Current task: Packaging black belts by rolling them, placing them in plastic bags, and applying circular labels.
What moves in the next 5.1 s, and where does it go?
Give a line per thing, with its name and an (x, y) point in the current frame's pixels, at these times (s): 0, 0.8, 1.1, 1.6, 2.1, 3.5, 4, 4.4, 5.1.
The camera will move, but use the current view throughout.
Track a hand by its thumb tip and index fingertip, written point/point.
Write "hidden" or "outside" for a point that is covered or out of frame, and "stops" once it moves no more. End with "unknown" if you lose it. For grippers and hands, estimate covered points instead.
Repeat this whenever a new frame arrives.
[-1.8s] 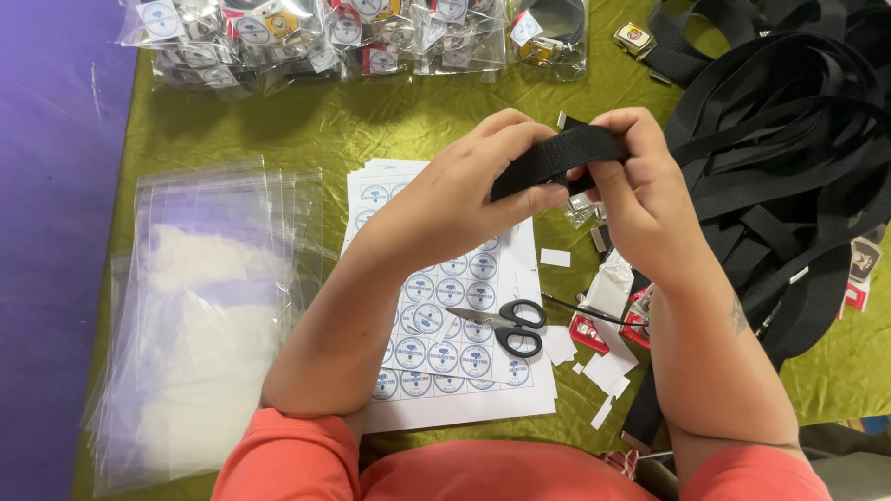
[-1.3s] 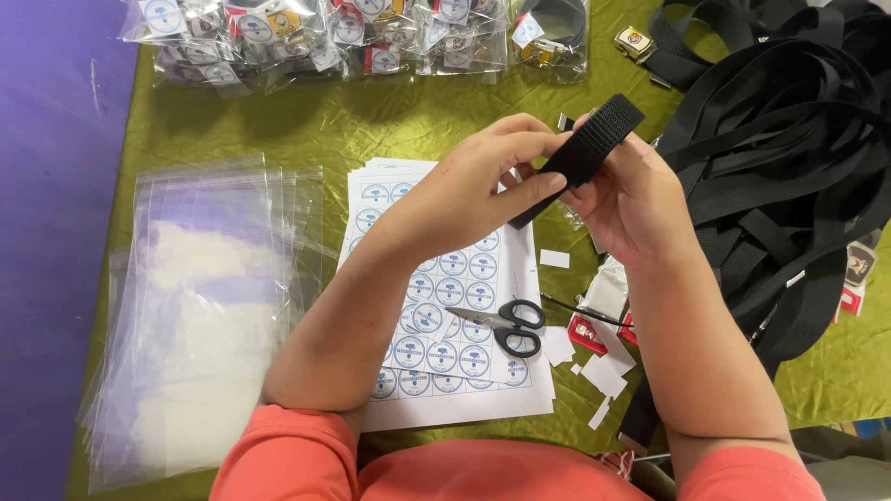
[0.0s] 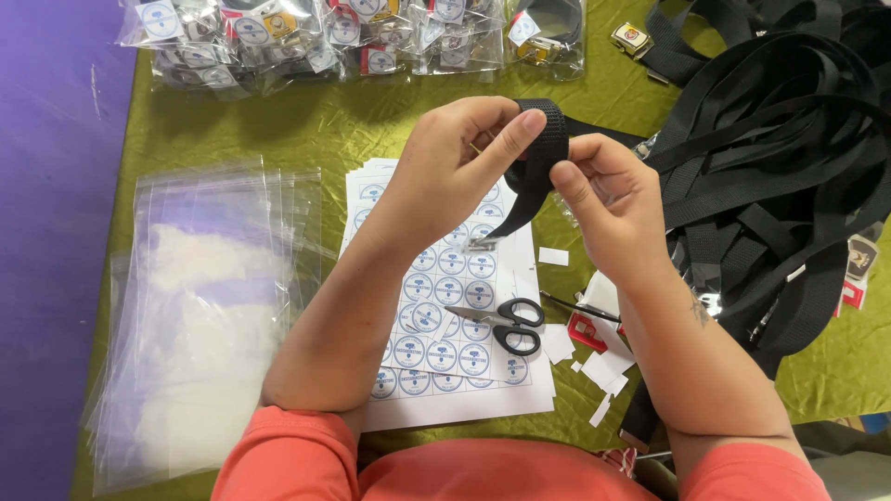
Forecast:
black webbing belt with metal buckle: (542, 150) (547, 143) (540, 139) (555, 137) (558, 152) (467, 210) (407, 218) stops
clear plastic bag: (220, 319) (220, 319) (220, 319) (220, 319) (220, 319) (220, 319) (220, 319) (217, 311) (259, 272)
left hand: (540, 118)/(501, 165) (541, 169)/(532, 167) (533, 143)/(519, 150) (542, 143)/(533, 149) (550, 181)/(532, 172) (431, 250)/(454, 225) (263, 294)/(230, 262) (278, 311)/(265, 279) (270, 252)/(280, 228)
right hand: (560, 168)/(550, 161) (582, 150)/(566, 150) (560, 173)/(560, 162) (568, 162)/(568, 163) (580, 142)/(573, 156) (561, 159)/(559, 110) (504, 207)/(492, 175) (483, 221)/(471, 197) (496, 232)/(457, 211)

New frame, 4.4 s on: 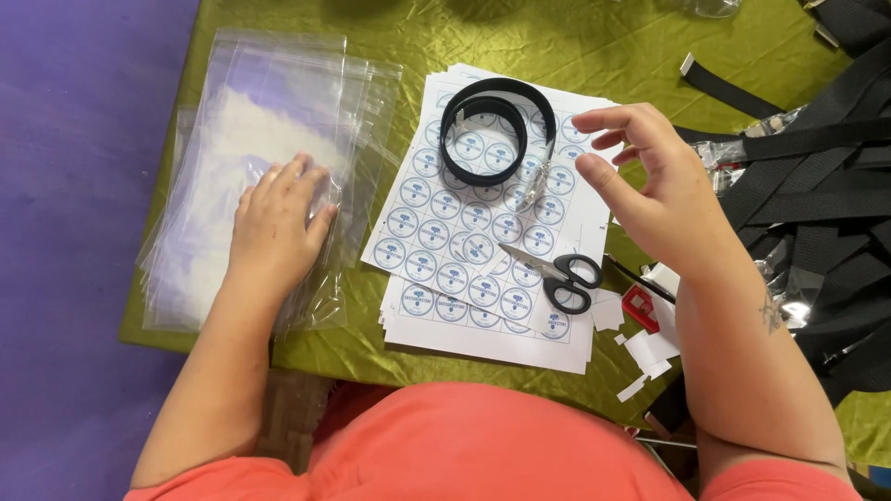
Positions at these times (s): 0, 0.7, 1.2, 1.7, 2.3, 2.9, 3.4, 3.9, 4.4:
black webbing belt with metal buckle: (494, 135) (494, 135) (554, 133) (569, 147) (582, 154) (582, 164) (582, 176) (575, 172) (586, 172)
clear plastic bag: (278, 188) (332, 154) (462, 82) (425, 133) stops
left hand: (330, 207)/(323, 172) (341, 139)/(354, 116) (445, 146)/(470, 119) (525, 222)/(527, 183) (525, 206)/(527, 197) (525, 199)/(526, 188) (538, 204)/(543, 194) (535, 204)/(542, 194) (523, 181)/(537, 169)
right hand: (584, 158)/(575, 128) (581, 179)/(545, 144) (535, 196)/(549, 178) (612, 147)/(626, 129) (614, 159)/(618, 133) (597, 129)/(602, 123) (575, 123)/(587, 128) (576, 166)/(583, 138) (596, 194)/(586, 196)

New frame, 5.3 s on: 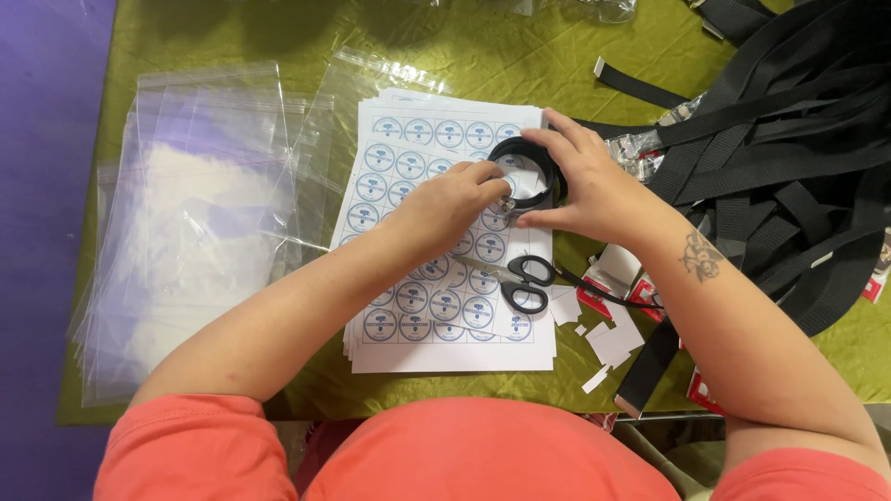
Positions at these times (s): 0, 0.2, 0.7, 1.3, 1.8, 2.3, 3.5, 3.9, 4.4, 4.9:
black webbing belt with metal buckle: (525, 175) (522, 179) (516, 183) (506, 164) (492, 191) (476, 157) (529, 150) (529, 147) (531, 148) (545, 138)
clear plastic bag: (362, 156) (362, 156) (362, 156) (362, 156) (362, 156) (362, 156) (368, 151) (371, 147) (378, 149) (421, 151)
left hand: (474, 205)/(505, 190) (482, 200)/(509, 184) (470, 186)/(487, 165) (470, 118)/(510, 116) (454, 112)/(508, 138) (409, 99)/(464, 113) (428, 173)/(407, 138) (379, 209)/(379, 175) (351, 228)/(353, 220) (403, 218)/(405, 221)
right hand: (523, 226)/(522, 140) (513, 228)/(515, 130) (506, 227)/(505, 135) (477, 206)/(501, 121) (482, 264)/(494, 120) (478, 198)/(483, 157) (534, 161)/(530, 171) (535, 161)/(531, 170) (536, 159)/(532, 169) (552, 149)/(544, 158)

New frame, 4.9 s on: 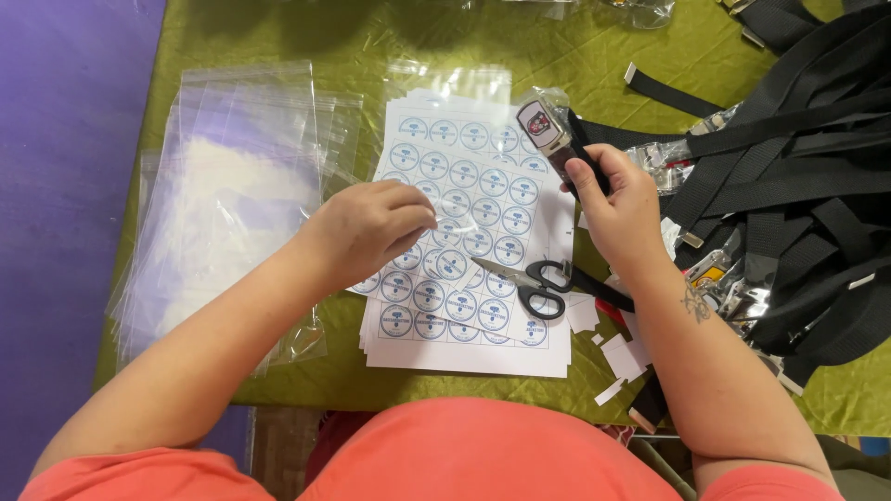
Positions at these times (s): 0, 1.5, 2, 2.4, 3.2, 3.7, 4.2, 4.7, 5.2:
black webbing belt with metal buckle: (568, 147) (584, 137) (564, 144) (549, 155) (536, 164) (545, 163) (539, 162) (547, 153) (509, 167)
clear plastic bag: (443, 156) (440, 156) (434, 132) (438, 117) (443, 119) (455, 107) (465, 105) (470, 86) (472, 130)
left hand: (422, 221)/(423, 224) (469, 177)/(481, 157) (470, 181)/(456, 125) (483, 176)/(476, 102) (493, 164)/(503, 132) (505, 180)/(526, 146) (528, 191)/(550, 152) (451, 125)/(468, 129) (458, 133)/(475, 136)
right hand: (575, 159)/(565, 167) (592, 151)/(579, 157) (565, 169)/(563, 171) (538, 185)/(543, 173) (523, 197)/(526, 185) (525, 195)/(532, 184) (541, 193)/(565, 150) (540, 184)/(554, 155) (509, 217)/(527, 188)

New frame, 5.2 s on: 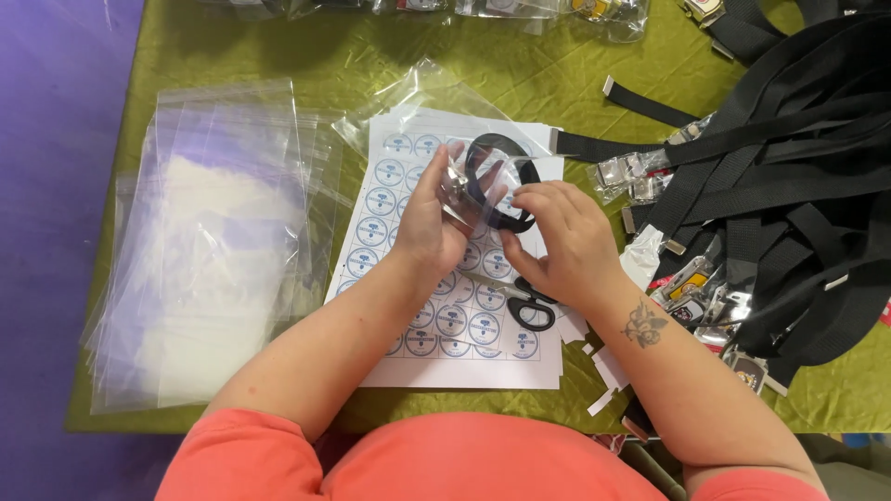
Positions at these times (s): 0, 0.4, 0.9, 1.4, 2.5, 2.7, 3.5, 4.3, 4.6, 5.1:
black webbing belt with metal buckle: (497, 181) (501, 167) (500, 164) (498, 154) (481, 134) (472, 145) (485, 156) stops
clear plastic bag: (459, 146) (507, 152) (519, 169) (526, 169) (513, 169) (515, 159) (539, 168) stops
black-handled scissors: (514, 292) (514, 292) (514, 292) (514, 292) (514, 292) (514, 292) (514, 292) (548, 212) (599, 200) (639, 176)
left hand: (446, 148)/(462, 150) (508, 190)/(508, 182) (394, 138)/(457, 133) (426, 146)/(473, 134) (421, 143)/(464, 146) (427, 142)/(469, 152) (440, 290)/(434, 245) (441, 291)/(434, 265) (452, 277)/(433, 250) (463, 266)/(442, 236)
right hand: (499, 231)/(516, 202) (506, 218)/(508, 201) (510, 214)/(506, 199) (524, 201)/(526, 169) (514, 217)/(503, 199) (561, 175)/(547, 151) (592, 223)/(578, 222) (569, 240)/(565, 224) (592, 201)/(597, 200) (635, 185)/(639, 176)

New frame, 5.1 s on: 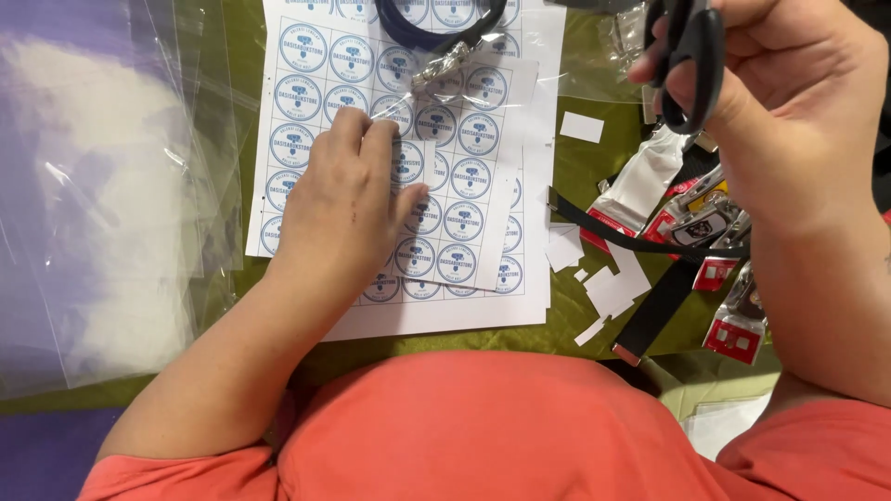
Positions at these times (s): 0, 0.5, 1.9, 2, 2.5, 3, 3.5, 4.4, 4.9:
black-handled scissors: (682, 49) outside (525, 165) (529, 157) (474, 216) (454, 211) (453, 212) (456, 205) (456, 204)
cut-out label with round blue logo: (405, 163) (405, 163) (469, 212) (473, 204) (417, 144) (461, 166) stops
left hand: (418, 189)/(385, 148) (410, 186)/(391, 139) (464, 191)/(457, 170) (474, 200)/(467, 181) (379, 144)/(372, 150) (410, 170)/(404, 169) (409, 172)/(401, 176) (410, 170)/(395, 178) (408, 169)/(393, 177)
right hand: (675, 69)/(682, 49) (659, 4)/(654, 17) (493, 205)/(509, 174) (495, 195)/(515, 168) (480, 263)/(468, 235) (471, 263)/(447, 209) (465, 262)/(445, 211) (466, 259)/(451, 216) (461, 252)/(465, 235)

